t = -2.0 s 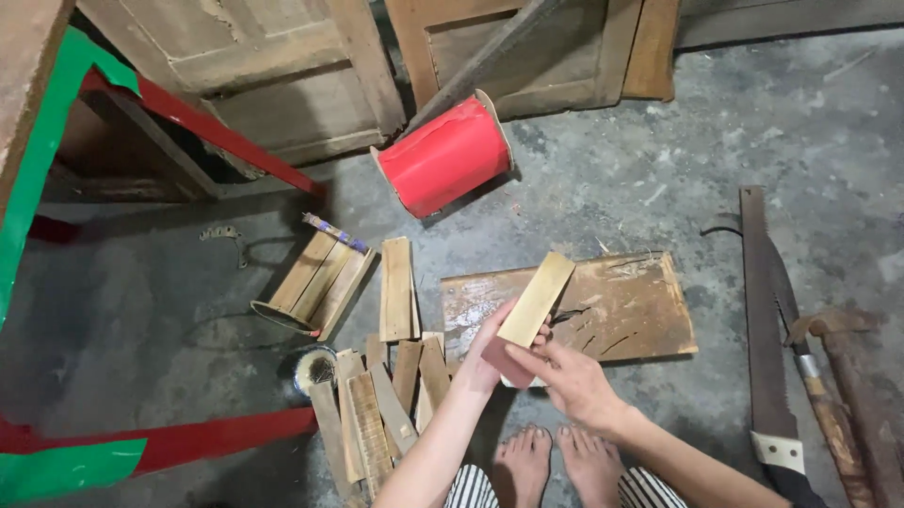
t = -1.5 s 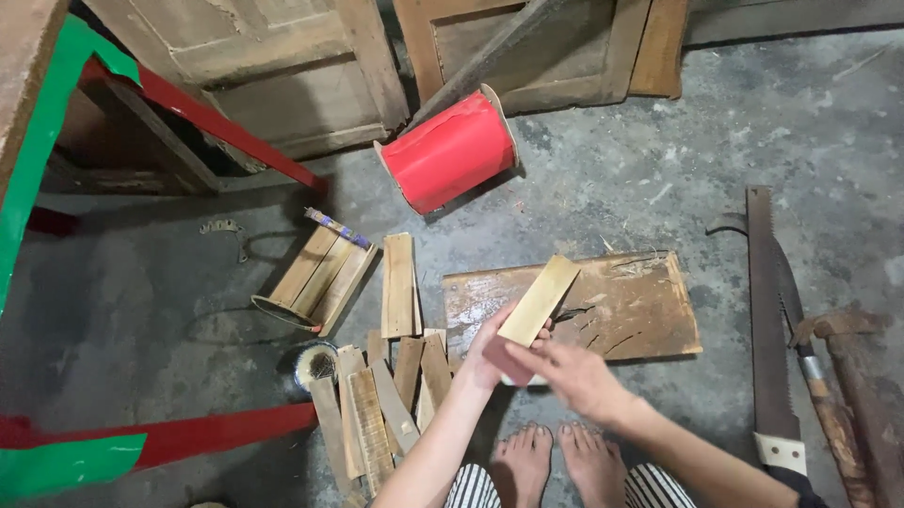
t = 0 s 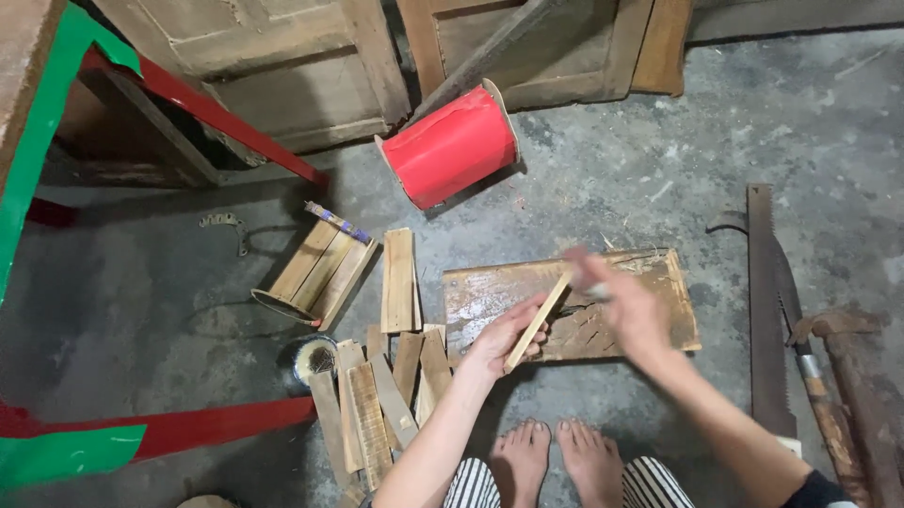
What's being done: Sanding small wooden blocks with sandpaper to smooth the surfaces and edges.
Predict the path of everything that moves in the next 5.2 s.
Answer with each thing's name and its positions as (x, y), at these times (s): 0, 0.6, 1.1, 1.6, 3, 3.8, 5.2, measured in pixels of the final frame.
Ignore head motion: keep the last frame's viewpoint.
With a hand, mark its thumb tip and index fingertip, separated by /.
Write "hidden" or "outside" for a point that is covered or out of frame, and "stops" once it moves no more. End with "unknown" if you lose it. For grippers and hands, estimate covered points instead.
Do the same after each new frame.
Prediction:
reddish-brown sandpaper: (582, 270) (581, 272) (618, 267) (616, 269) (542, 307) (516, 334) (502, 352)
yellowish wooden slat: (538, 322) (538, 320) (537, 307) (556, 288) (548, 297) stops
left hand: (537, 311)/(541, 298) (538, 311)/(542, 297) (531, 304)/(535, 300) (535, 311)/(544, 304) (509, 311)/(532, 322) (499, 319)/(518, 332) (516, 328)/(522, 322)
right hand: (600, 297)/(584, 265) (593, 288)/(572, 255) (635, 300)/(619, 263) (635, 301)/(618, 265) (567, 319)/(546, 301) (556, 349)/(526, 325) (556, 356)/(507, 338)

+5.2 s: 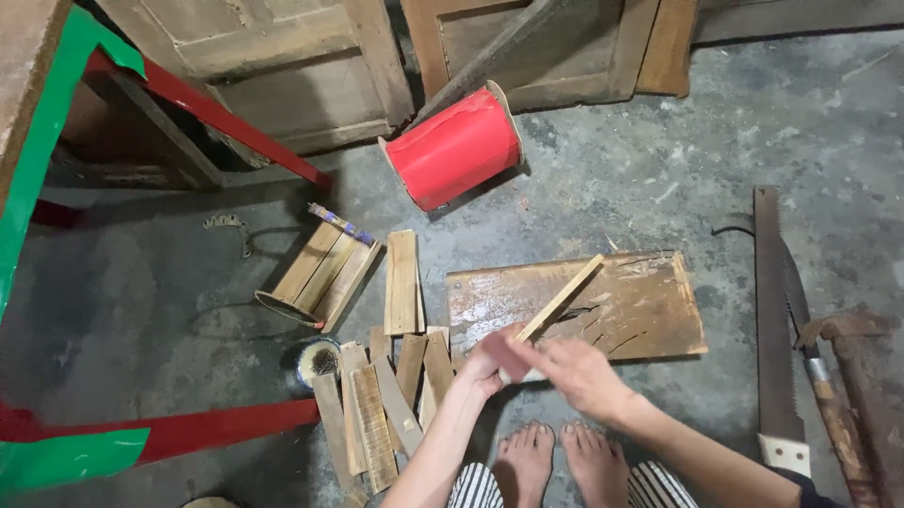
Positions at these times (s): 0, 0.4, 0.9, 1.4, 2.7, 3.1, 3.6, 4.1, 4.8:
reddish-brown sandpaper: (506, 356) (626, 250) (656, 247) (524, 329) (626, 254) (623, 263) stops
yellowish wooden slat: (557, 302) (557, 307) (557, 305) (561, 286) (565, 298) (489, 264) (395, 284) (389, 289) (389, 289)
left hand: (520, 332)/(526, 325) (526, 327)/(535, 332) (523, 320)/(530, 320) (521, 329)/(528, 317) (531, 341)/(527, 317) (479, 325)/(468, 295) (390, 331)/(379, 317) (409, 362)/(397, 354) (455, 403)/(428, 373)
right hand: (560, 360)/(511, 342) (643, 284)/(632, 238) (670, 282)/(657, 237) (564, 345)/(530, 317) (633, 272)/(616, 233) (642, 295)/(631, 256) stops

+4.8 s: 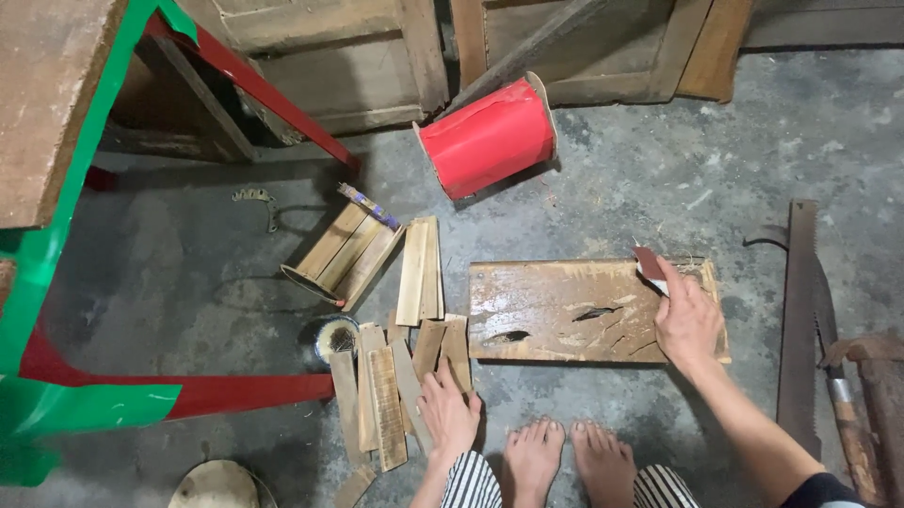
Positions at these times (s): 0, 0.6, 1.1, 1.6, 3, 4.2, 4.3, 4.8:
reddish-brown sandpaper: (650, 267) (650, 269) (651, 267) (538, 323) (635, 262) (669, 266) (663, 267) (596, 281)
brown wooden slat: (458, 370) (486, 325) (592, 300) (601, 285) (587, 288) (585, 286) (584, 288) (577, 288)
left hand: (469, 391)/(444, 359) (475, 351)/(457, 312) (535, 347)/(514, 302) (546, 341)/(529, 317) (546, 342)/(530, 315) (531, 328)/(517, 302) (535, 337)/(518, 305) (527, 331)/(516, 303)
right hand: (672, 299)/(663, 259) (670, 301)/(662, 262) (667, 301)/(660, 262) (565, 344)/(546, 319) (632, 299)/(616, 268) (680, 304)/(676, 261) (675, 301)/(669, 256) (603, 307)/(586, 276)

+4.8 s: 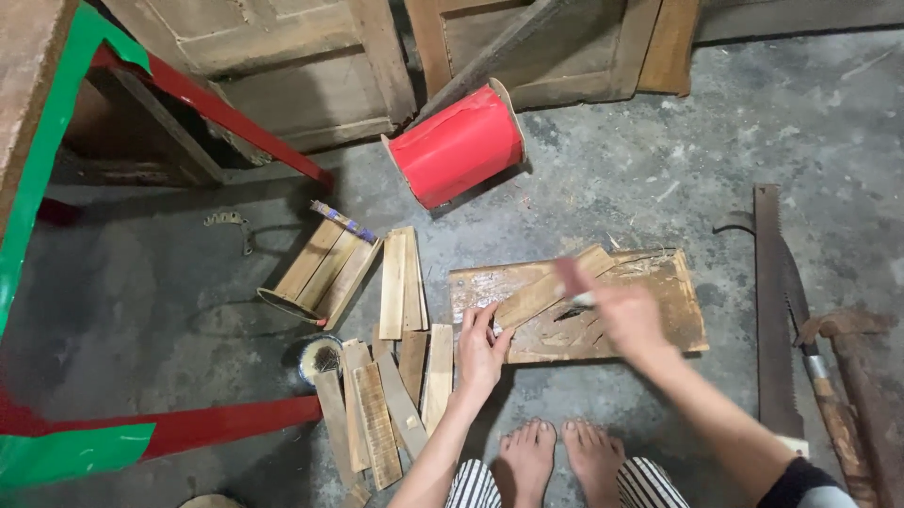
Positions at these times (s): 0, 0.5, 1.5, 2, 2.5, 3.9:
reddish-brown sandpaper: (572, 278) (547, 298) (626, 260) stops
brown wooden slat: (551, 288) (552, 288) (555, 287) (419, 287) (393, 283) (390, 286)
pale cream wooden slat: (438, 380) (438, 380) (438, 380) (438, 380) (438, 380) (532, 285)
left hand: (509, 334)/(496, 307) (507, 334)/(493, 306) (522, 335)/(504, 299) (426, 336)/(402, 326) (402, 322)/(379, 320) (526, 315)/(521, 278)
right hand: (581, 304)/(562, 274) (584, 319)/(562, 291) (641, 297)/(636, 256) stops

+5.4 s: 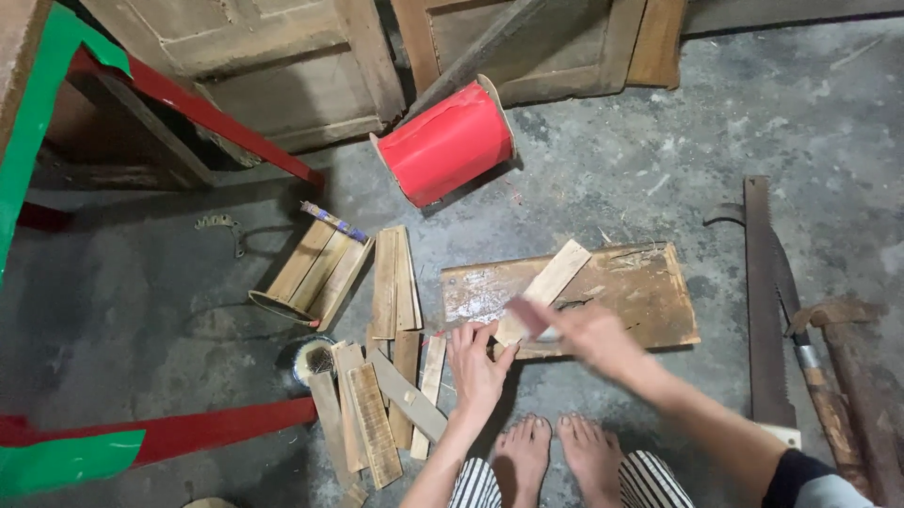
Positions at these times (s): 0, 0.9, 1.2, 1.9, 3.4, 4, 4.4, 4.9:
reddish-brown sandpaper: (528, 316) (524, 321) (602, 238) (563, 264) (673, 228) (704, 142) (699, 147) (666, 120)
pale cream wooden slat: (542, 292) (544, 293) (544, 295) (547, 276) (537, 264) (645, 179) (686, 178) (654, 182)
left hand: (513, 352)/(497, 333) (514, 352)/(497, 332) (514, 352)/(497, 332) (503, 317)/(498, 290) (493, 294)/(506, 293) (572, 251)/(590, 228) (603, 262)/(635, 216) (584, 263)/(608, 209)
right hand: (555, 330)/(526, 296) (555, 336)/(527, 310) (626, 268)/(606, 230) (600, 290)/(572, 255) (666, 250)/(664, 246) (766, 176)/(739, 114) (773, 151)/(731, 122) (707, 174)/(704, 102)

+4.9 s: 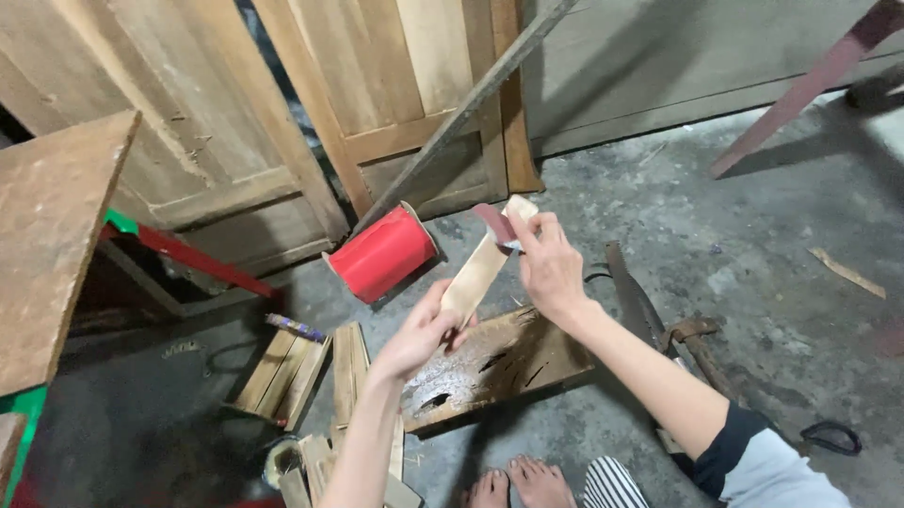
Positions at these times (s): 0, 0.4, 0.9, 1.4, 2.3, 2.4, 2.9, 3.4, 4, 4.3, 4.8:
reddish-brown sandpaper: (496, 224) (498, 221) (459, 275) (436, 310) (535, 234) (511, 250) (455, 285) (476, 269) (495, 255) (471, 292) (505, 327)
pale cream wooden slat: (486, 262) (467, 274) (472, 271) (470, 268) (468, 292) (463, 294) (470, 306) (452, 306) (456, 309) (449, 318) (334, 354)
left hand: (461, 320)/(471, 283) (440, 335)/(451, 293) (446, 328)/(454, 292) (444, 325)/(455, 311) (430, 327)/(443, 311) (428, 331)/(443, 305) (451, 333)/(474, 341) (425, 326)/(460, 337) (430, 326)/(460, 334) (420, 330)/(450, 343) (342, 376)/(329, 372)
right hand: (530, 252)/(512, 213) (529, 247)/(509, 216) (477, 291)/(464, 280) (461, 316)/(437, 308) (546, 255)/(528, 218) (513, 272)/(511, 240) (499, 320)/(465, 278) (477, 271)/(469, 275) (519, 276)/(499, 247) (492, 321)/(465, 305) (535, 343)/(509, 320)

